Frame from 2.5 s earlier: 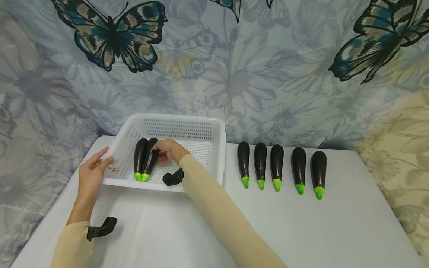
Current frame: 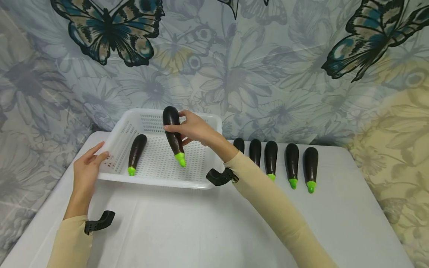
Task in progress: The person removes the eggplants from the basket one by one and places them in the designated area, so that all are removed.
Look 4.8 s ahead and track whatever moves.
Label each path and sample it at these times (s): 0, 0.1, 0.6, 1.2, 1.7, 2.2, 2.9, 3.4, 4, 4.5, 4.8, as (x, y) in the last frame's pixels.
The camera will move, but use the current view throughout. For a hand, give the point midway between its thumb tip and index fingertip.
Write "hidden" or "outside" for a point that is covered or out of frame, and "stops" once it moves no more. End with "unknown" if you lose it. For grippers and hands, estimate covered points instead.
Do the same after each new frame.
dark purple eggplant: (174, 134) (178, 134) (205, 136) (231, 140) (264, 144) (294, 151) (324, 157) (332, 165) (329, 169) (323, 168) (323, 168)
right hand: (176, 121) (181, 121) (208, 122) (236, 126) (268, 131) (297, 139) (327, 149) (338, 156) (337, 162) (329, 160) (331, 160)

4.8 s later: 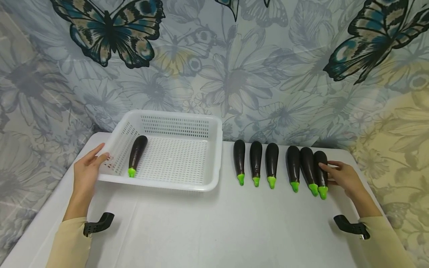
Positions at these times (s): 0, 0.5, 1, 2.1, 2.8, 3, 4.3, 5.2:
right hand: (333, 163) (340, 162) (336, 155) (305, 127) (276, 121) (269, 120) (219, 118) (200, 126)

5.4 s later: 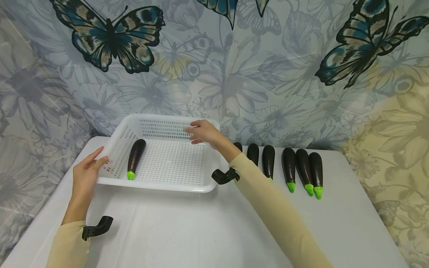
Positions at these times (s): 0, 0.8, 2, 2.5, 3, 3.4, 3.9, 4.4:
dark purple eggplant: (135, 158) (135, 158) (132, 157) (133, 157) (129, 155) (129, 154) (128, 146) (140, 138)
right hand: (192, 127) (170, 137) (147, 149) (141, 148) (133, 152) (132, 150) (132, 142) (143, 131)

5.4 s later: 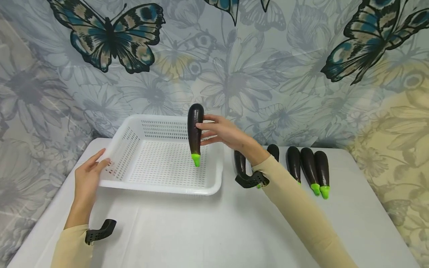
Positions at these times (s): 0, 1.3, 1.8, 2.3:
dark purple eggplant: (195, 133) (309, 149) (342, 160) (340, 174)
right hand: (205, 120) (324, 139) (353, 152) (353, 166)

